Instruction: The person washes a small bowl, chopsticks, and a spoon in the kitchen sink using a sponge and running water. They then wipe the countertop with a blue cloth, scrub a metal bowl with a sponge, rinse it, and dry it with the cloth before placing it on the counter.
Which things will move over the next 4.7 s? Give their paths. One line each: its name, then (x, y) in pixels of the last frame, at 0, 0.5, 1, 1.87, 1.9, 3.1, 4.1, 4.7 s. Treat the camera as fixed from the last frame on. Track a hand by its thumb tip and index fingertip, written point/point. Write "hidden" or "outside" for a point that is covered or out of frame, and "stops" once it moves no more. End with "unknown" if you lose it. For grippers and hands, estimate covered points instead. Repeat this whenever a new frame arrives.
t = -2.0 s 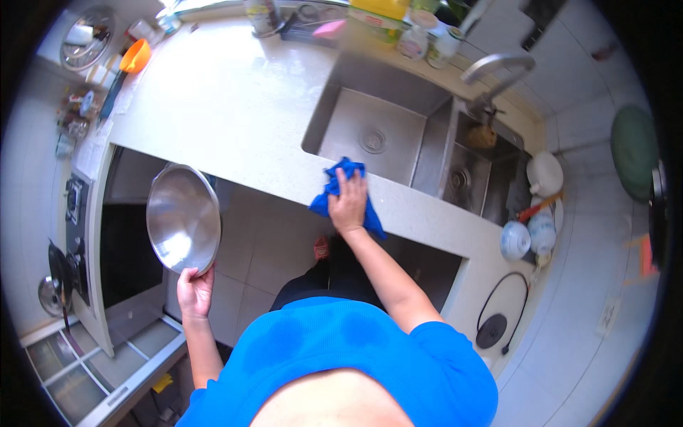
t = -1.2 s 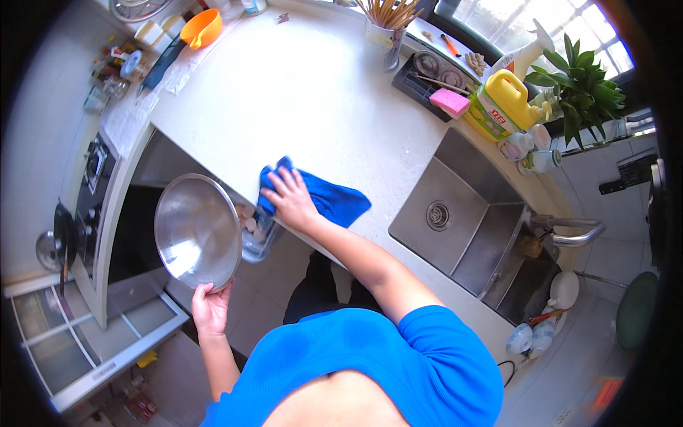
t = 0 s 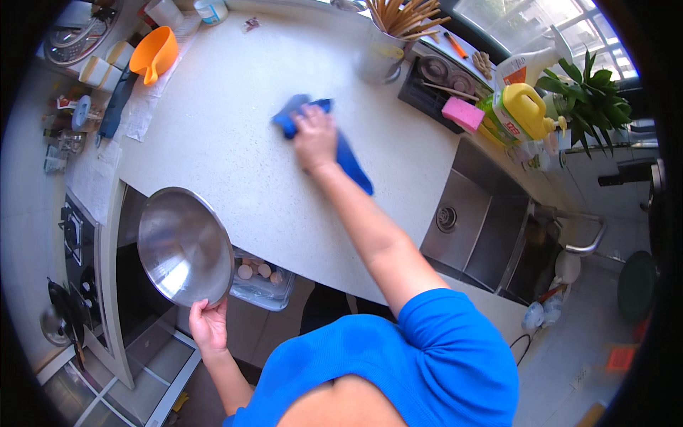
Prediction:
stainless steel bowl: (185, 247) (187, 239) (287, 210) (505, 240) (507, 240) (498, 236) (473, 227) (472, 229)
blue cloth: (322, 139) (458, 177) (366, 200) (379, 213) stops
chrome faucet with lever: (587, 224) (587, 224) (587, 224) (566, 202) (565, 202) (556, 213) (557, 220) (561, 221)
left hand: (203, 298)/(206, 284) (204, 292)/(207, 280) (270, 270)/(278, 258) (485, 265)/(482, 260) (486, 264)/(483, 260) (474, 250)/(473, 253) (455, 246)/(451, 244) (454, 246)/(450, 248)
right hand: (303, 131)/(296, 117) (468, 174)/(474, 163) (359, 220)/(365, 192) (556, 216)/(553, 214) (555, 214)/(553, 212) (553, 217)/(549, 213) (555, 227)/(554, 223) (555, 224)/(553, 219)

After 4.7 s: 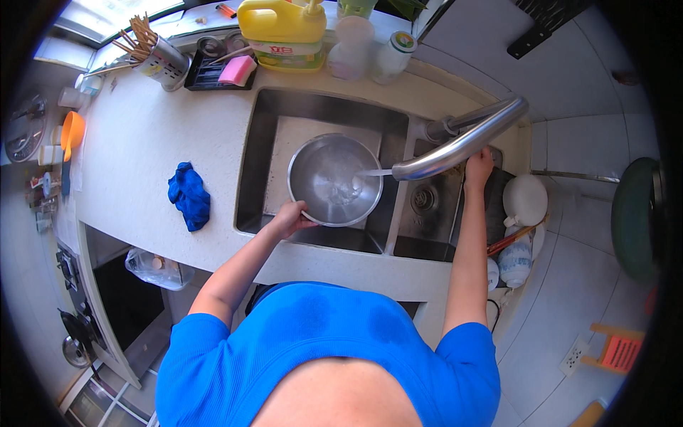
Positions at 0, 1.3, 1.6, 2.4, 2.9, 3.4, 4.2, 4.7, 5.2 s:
stainless steel bowl: (335, 180) (233, 222) (180, 195) (127, 280) (112, 295) (114, 286) (110, 281) (109, 280) (104, 255)
blue cloth: (189, 195) (175, 203) (220, 165) (129, 143) (149, 225) (120, 196) (114, 209) (108, 209) (257, 175)
left hand: (307, 206)/(312, 208) (223, 262)/(230, 244) (173, 236)/(183, 224) (131, 315)/(135, 303) (121, 324)/(123, 315) (121, 316)/(123, 307) (118, 311)/(120, 302) (116, 308)/(118, 299) (111, 287)/(114, 278)
right hand: (478, 143)/(476, 137) (180, 208)/(163, 187) (224, 176)/(224, 151) (125, 162)/(120, 146) (156, 236)/(144, 235) (119, 205)/(113, 198) (116, 225)/(110, 220) (109, 224)/(103, 220) (261, 186)/(256, 173)

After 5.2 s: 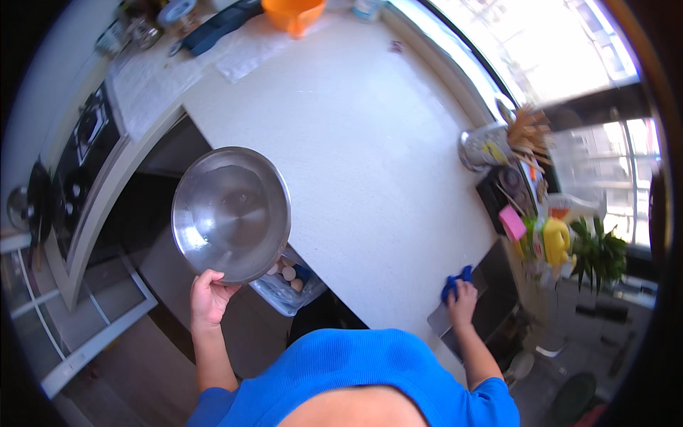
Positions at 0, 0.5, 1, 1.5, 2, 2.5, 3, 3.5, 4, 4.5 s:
stainless steel bowl: (231, 216) (331, 225) (389, 288) (425, 302) (428, 297) (369, 303) (301, 300) (192, 287) (272, 271) (457, 290)
blue cloth: (457, 285) (467, 288) (425, 223) stops
pink sponge with scouring pad: hidden hidden (513, 225) (516, 223) (439, 319) (375, 319) (313, 308) (200, 289) (285, 279) (467, 311)
left hand: (217, 272)/(227, 260) (294, 275)/(301, 259) (359, 325)/(362, 311) (399, 336)/(398, 319) (400, 330)/(401, 316) (344, 348)/(341, 327) (278, 354)/(283, 334) (188, 348)/(195, 335) (246, 335)/(249, 310) (425, 311)/(428, 293)
right hand: (451, 292)/(456, 282) (472, 282)/(476, 269) (510, 222)/(505, 230) (507, 213)/(505, 218) (471, 306)/(472, 293) (391, 179)/(384, 161) (366, 211)/(362, 207) (295, 275)/(292, 266) (341, 316)/(345, 318) (454, 291)/(464, 282)

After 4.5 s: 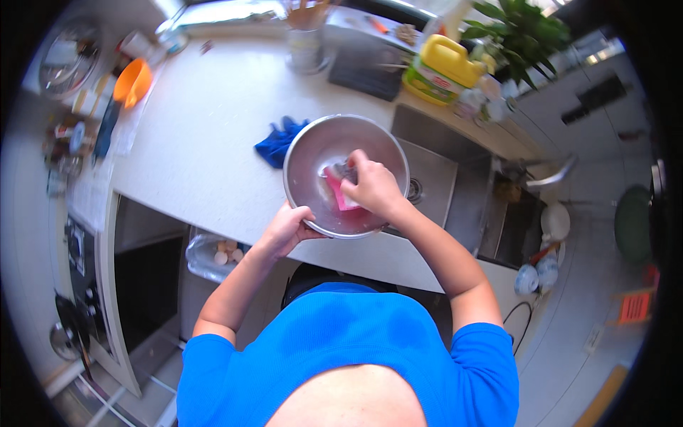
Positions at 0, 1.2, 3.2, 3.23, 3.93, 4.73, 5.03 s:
stainless steel bowl: (345, 176) (442, 180) (435, 194) (436, 196) (430, 191) (437, 180) (445, 164)
pink sponge with scouring pad: (340, 186) (420, 213) (409, 205) (409, 203) (409, 219) (457, 227) (466, 207)
left hand: (314, 214)/(319, 198) (414, 191)/(420, 198) (412, 209)/(410, 202) (413, 210)/(412, 204) (412, 202)/(404, 192) (416, 176)/(417, 168) (424, 181)/(430, 160)
right hand: (346, 179)/(355, 164) (424, 209)/(422, 204) (414, 208)/(415, 198) (412, 206)/(412, 196) (410, 218)/(406, 212) (462, 208)/(455, 210) (472, 200)/(475, 198)

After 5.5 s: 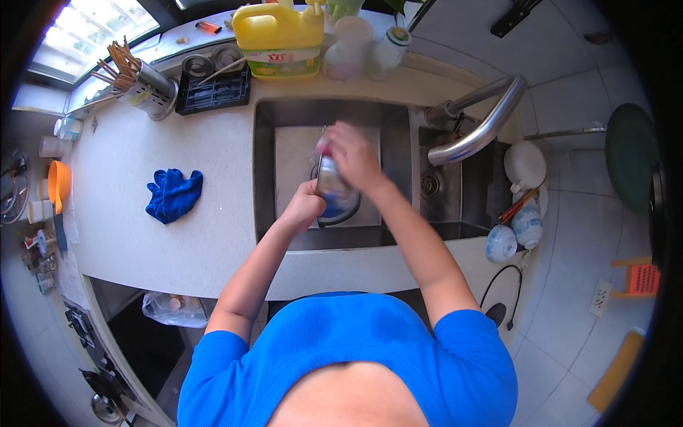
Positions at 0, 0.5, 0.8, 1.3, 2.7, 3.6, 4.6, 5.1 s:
stainless steel bowl: (336, 187) (322, 167) (335, 186) (315, 187) (324, 189) (350, 183) (367, 182) (354, 188)
pink sponge with scouring pad: (326, 147) (365, 182) (354, 149) (381, 172) (231, 86) (237, 83) stops
left hand: (322, 213)/(337, 192) (319, 199)/(319, 168) (323, 220)/(333, 196) (304, 223)/(311, 199) (321, 221)/(327, 200) (341, 208)/(353, 187) (359, 194)/(366, 180) (339, 195)/(350, 179)
right hand: (332, 147)/(330, 136) (367, 178)/(364, 171) (355, 148)/(352, 142) (388, 144)/(383, 160) (233, 74)/(248, 81) (464, 136)/(461, 136) (362, 150)/(362, 139) (371, 156)/(364, 151)

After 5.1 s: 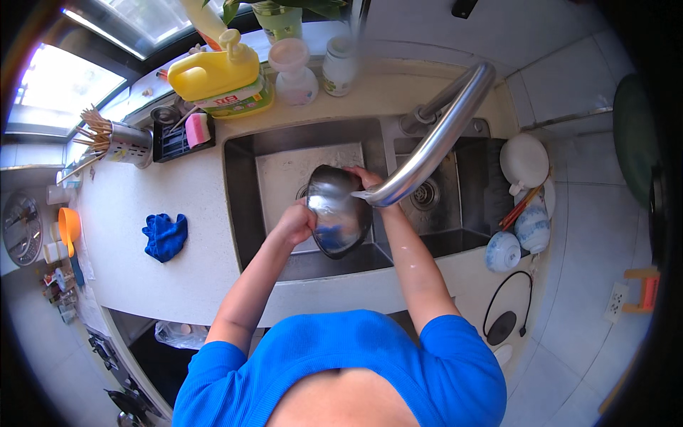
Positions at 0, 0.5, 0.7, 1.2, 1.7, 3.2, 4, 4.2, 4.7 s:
stainless steel bowl: (338, 210) (328, 190) (348, 192) (351, 192) (360, 194) (345, 203) (336, 196) (346, 207) (331, 197)
chrome faucet with lever: (439, 139) (439, 139) (439, 139) (443, 140) (447, 147) (467, 140) stops
left hand: (319, 221)/(329, 205) (328, 201)/(332, 191) (344, 194)/(348, 192) (348, 197)/(352, 194) (349, 192)/(355, 195) (305, 211)/(298, 195) (308, 221)/(312, 215) (310, 224)/(315, 223) (303, 226)/(308, 223)
right hand: (356, 174)/(350, 168) (372, 222)/(366, 213) (434, 183)/(433, 179) (453, 117)/(449, 115) (446, 97)/(444, 102) (369, 228)/(369, 216) (324, 206)/(324, 210) (322, 182)/(320, 181) (356, 225)/(357, 218)

